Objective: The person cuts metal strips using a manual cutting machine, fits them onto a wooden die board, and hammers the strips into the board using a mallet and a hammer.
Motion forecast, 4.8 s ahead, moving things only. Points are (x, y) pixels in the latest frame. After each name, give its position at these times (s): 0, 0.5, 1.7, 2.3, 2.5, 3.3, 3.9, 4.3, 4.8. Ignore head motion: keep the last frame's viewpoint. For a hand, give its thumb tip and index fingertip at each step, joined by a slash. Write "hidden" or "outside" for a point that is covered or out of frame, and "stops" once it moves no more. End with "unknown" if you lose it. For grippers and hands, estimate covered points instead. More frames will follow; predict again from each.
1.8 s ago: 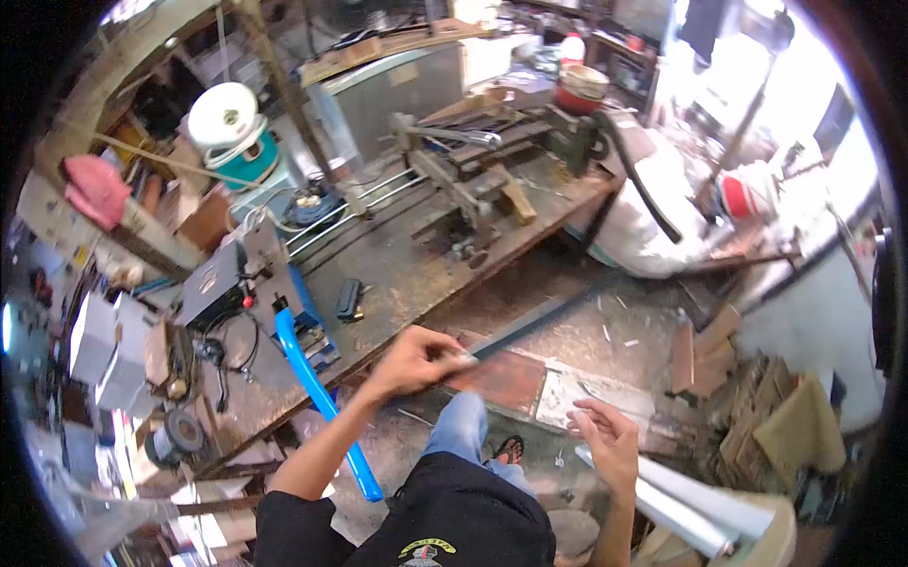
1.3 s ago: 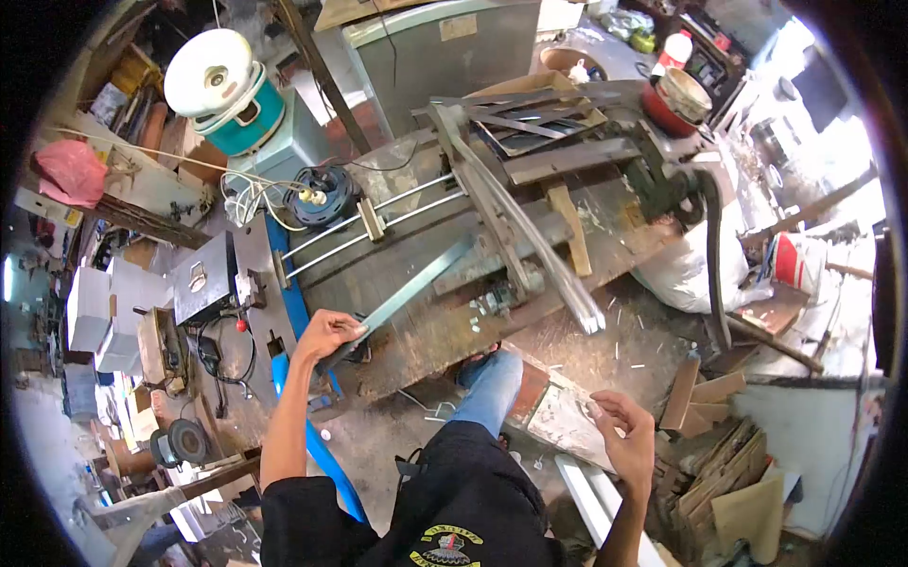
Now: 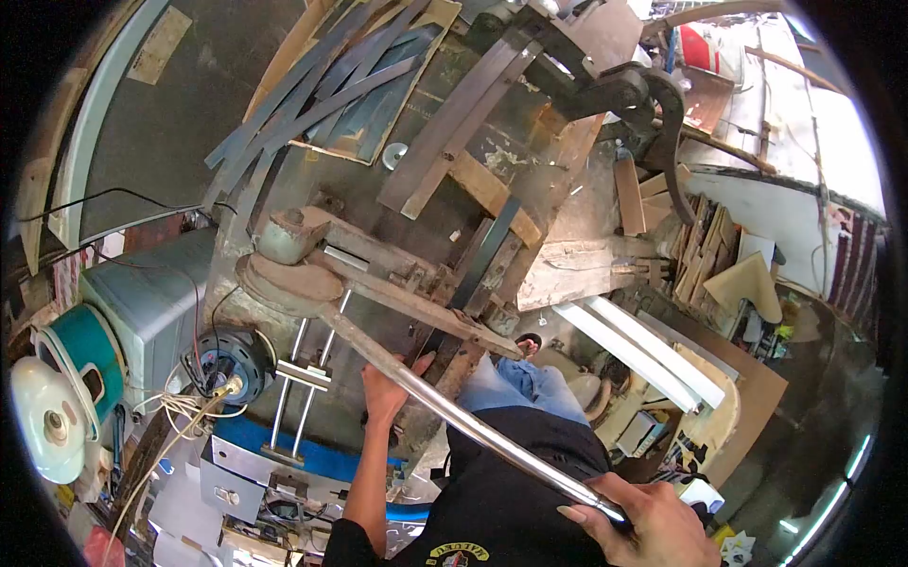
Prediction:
dark steel strip: (472, 276) (470, 282) (454, 299) (410, 305) (461, 286) (499, 226) (500, 231) (501, 228) (494, 232)
chrome cutter lever: (468, 422) (460, 421) (507, 429) (507, 429) (507, 429) (481, 455) (467, 406) (460, 410) (496, 382)
left hand: (429, 365)/(398, 366) (433, 364)/(409, 366) (397, 426)/(384, 425) (365, 426)/(356, 434) (403, 392)/(387, 391) (433, 336)/(411, 354) (431, 339)/(410, 355) (431, 339)/(414, 350) (417, 374)/(401, 380)
right hand: (581, 512)/(595, 506) (577, 512)/(593, 506) (542, 275)/(540, 268) (475, 197)/(477, 198) (535, 175)/(538, 177) (584, 537)/(601, 526) (566, 495)/(599, 488) (553, 500)/(585, 486) (579, 355)/(565, 378)

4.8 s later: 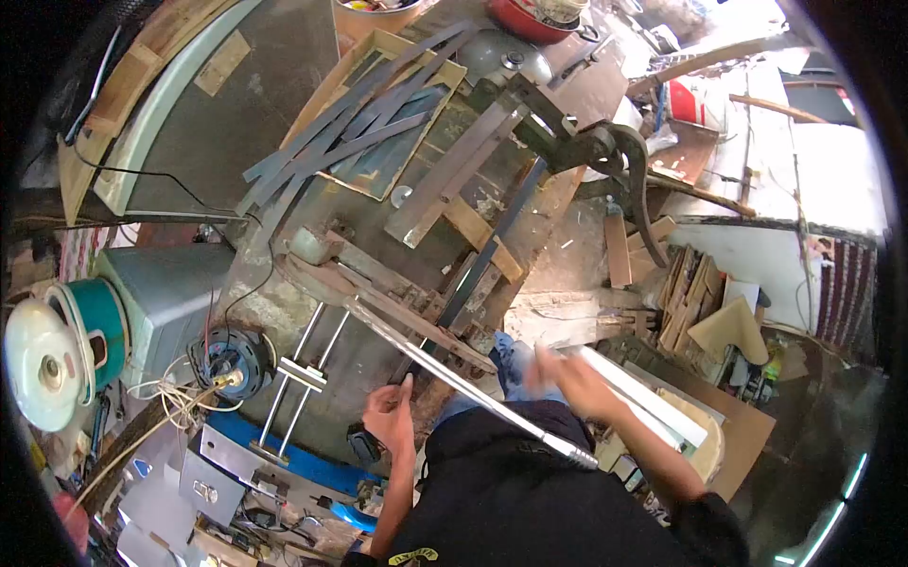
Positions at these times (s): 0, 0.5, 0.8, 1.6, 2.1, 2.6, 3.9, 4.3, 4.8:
dark steel strip: (480, 265) (481, 265) (476, 266) (445, 275) (587, 252) (687, 426) outside stops
left hand: (405, 382)/(389, 388) (409, 377)/(403, 375) (407, 376)/(404, 374) (369, 355)/(367, 357) (504, 418)/(496, 416) (639, 385)/(632, 382) (539, 560)/(536, 557) (515, 566)/(518, 564) outside
right hand: (541, 355)/(532, 381) (497, 243)/(495, 244) (493, 240)/(490, 243) (478, 234)/(481, 241) (608, 246)/(605, 252) (697, 438)/(695, 435) outside stops

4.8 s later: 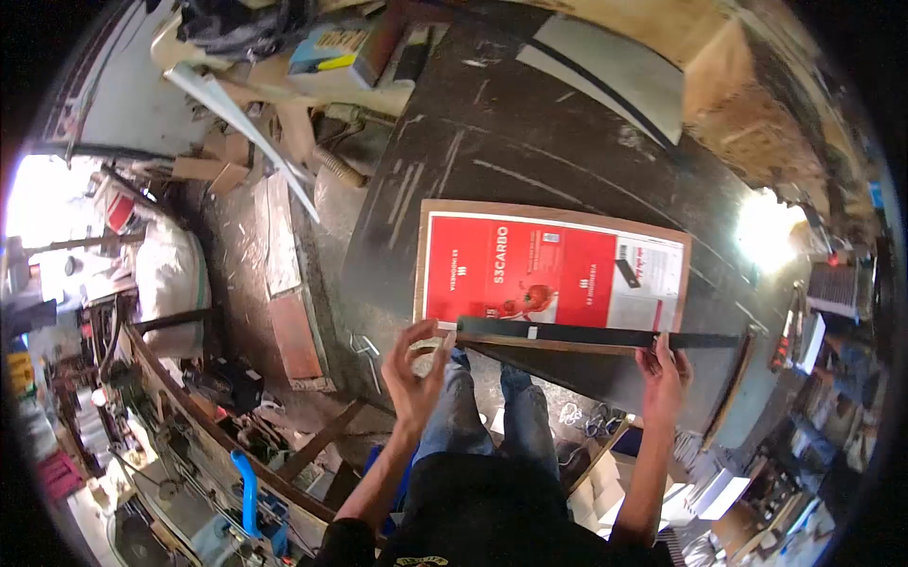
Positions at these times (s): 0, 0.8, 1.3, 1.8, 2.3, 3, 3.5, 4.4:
dark steel strip: (596, 336) (557, 328) (554, 327) (552, 326) (565, 328) (556, 326) (539, 322) (581, 330)
left hand: (450, 345)/(439, 326) (493, 368)/(474, 322) (491, 368)/(476, 322) (490, 366)/(473, 321) (493, 363)/(472, 321) (494, 368)/(474, 321) (490, 366)/(476, 322) (498, 364)/(489, 323)
right hand: (662, 343)/(662, 341) (637, 341)/(636, 333) (638, 342)/(637, 332) (648, 350)/(645, 355) (641, 345)/(649, 339) (637, 340)/(647, 330) (570, 332)/(576, 313) (678, 331)/(686, 323)

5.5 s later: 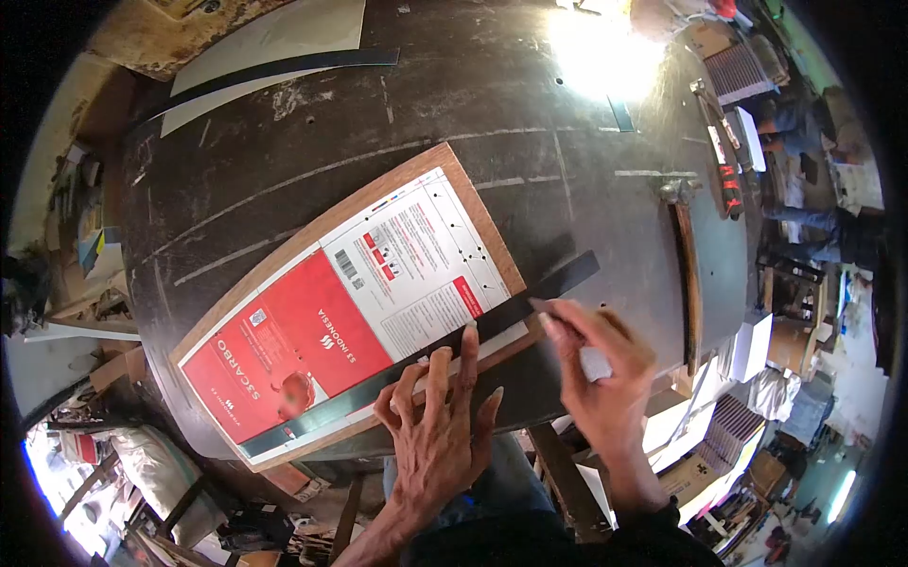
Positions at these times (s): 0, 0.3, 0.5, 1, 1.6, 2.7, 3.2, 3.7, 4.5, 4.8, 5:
dark steel strip: (426, 357) (426, 354) (424, 356) (423, 359) (448, 351) outside outside outside outside stops
small marking blade: (550, 309) (510, 315) (501, 314) (496, 313) (597, 349) hidden hidden hidden hidden hidden hidden
left hand: (493, 399)/(467, 339) (491, 394)/(473, 338) (492, 393)/(476, 338) (494, 393)/(478, 337) (448, 371)/(442, 325) outside outside outside outside stops
right hand: (554, 327)/(559, 299) (523, 341)/(525, 307) (514, 346)/(515, 309) (502, 357)/(504, 309) (594, 363)/(602, 334) unknown

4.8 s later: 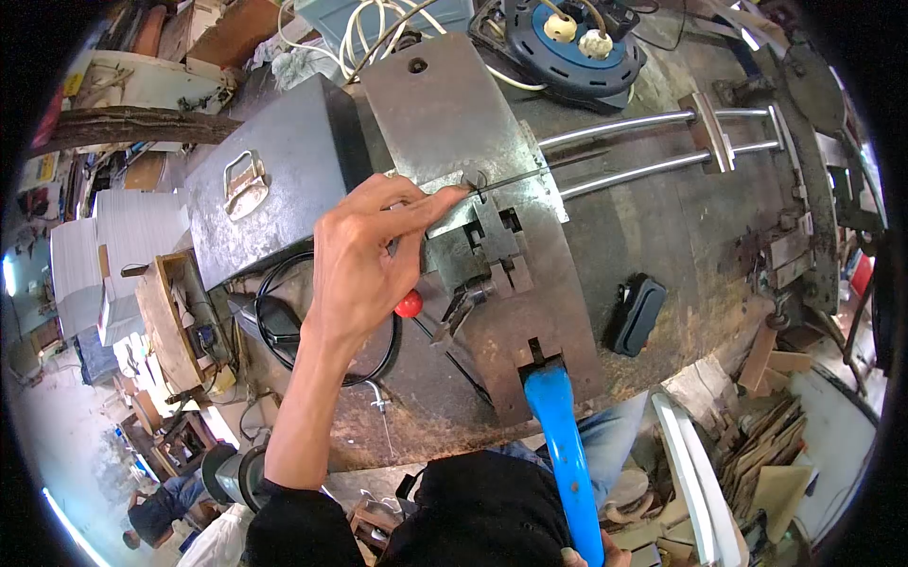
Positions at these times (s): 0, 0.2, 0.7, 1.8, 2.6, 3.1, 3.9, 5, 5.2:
dark steel strip: (468, 194) (469, 194) (469, 195) (463, 197) (479, 225) outside outside outside outside
blue bender lever: (567, 458) (568, 458) (566, 455) (566, 456) (563, 442) outside hidden hidden hidden
left hand: (418, 220)/(455, 188) (419, 219)/(457, 189) (421, 217)/(455, 189) (409, 220)/(455, 190) (404, 280)/(462, 205) outside outside outside outside
right hand: (569, 550)/(577, 538) (571, 548)/(578, 535) (566, 537)/(579, 523) (564, 542)/(582, 528) (566, 521)/(578, 513) outside outside outside outside

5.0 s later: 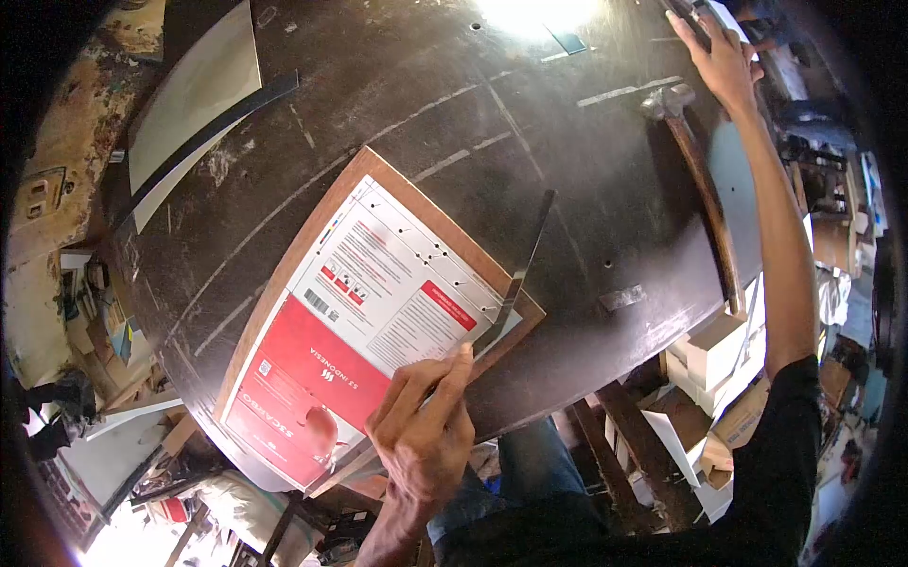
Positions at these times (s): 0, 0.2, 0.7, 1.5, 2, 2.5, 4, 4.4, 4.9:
dark steel strip: (475, 344) (474, 341) (480, 410) (491, 432) (491, 431) (499, 423) (314, 435) stops
red-handled pincers: (695, 26) (696, 14) (563, 432) (554, 445) (566, 442) (572, 433) (668, 299) stops
mallet: hidden hidden hidden hidden hidden hidden (153, 263) (161, 369) (463, 524)
left hand: (453, 381)/(465, 348) (452, 378)/(461, 350) (465, 446)/(450, 428) (466, 467)/(453, 444) (461, 463)/(450, 442) (466, 466)/(460, 439) (165, 263)/(163, 275) (191, 448)/(197, 427) (157, 258)/(160, 258)
right hand: (680, 30)/(703, 14) (691, 32)/(704, 10) (589, 464)/(554, 404) (604, 465)/(546, 396) (594, 471)/(557, 411) (583, 464)/(581, 427) (401, 547)/(396, 554) (235, 532)/(231, 504) (396, 527)/(456, 503)

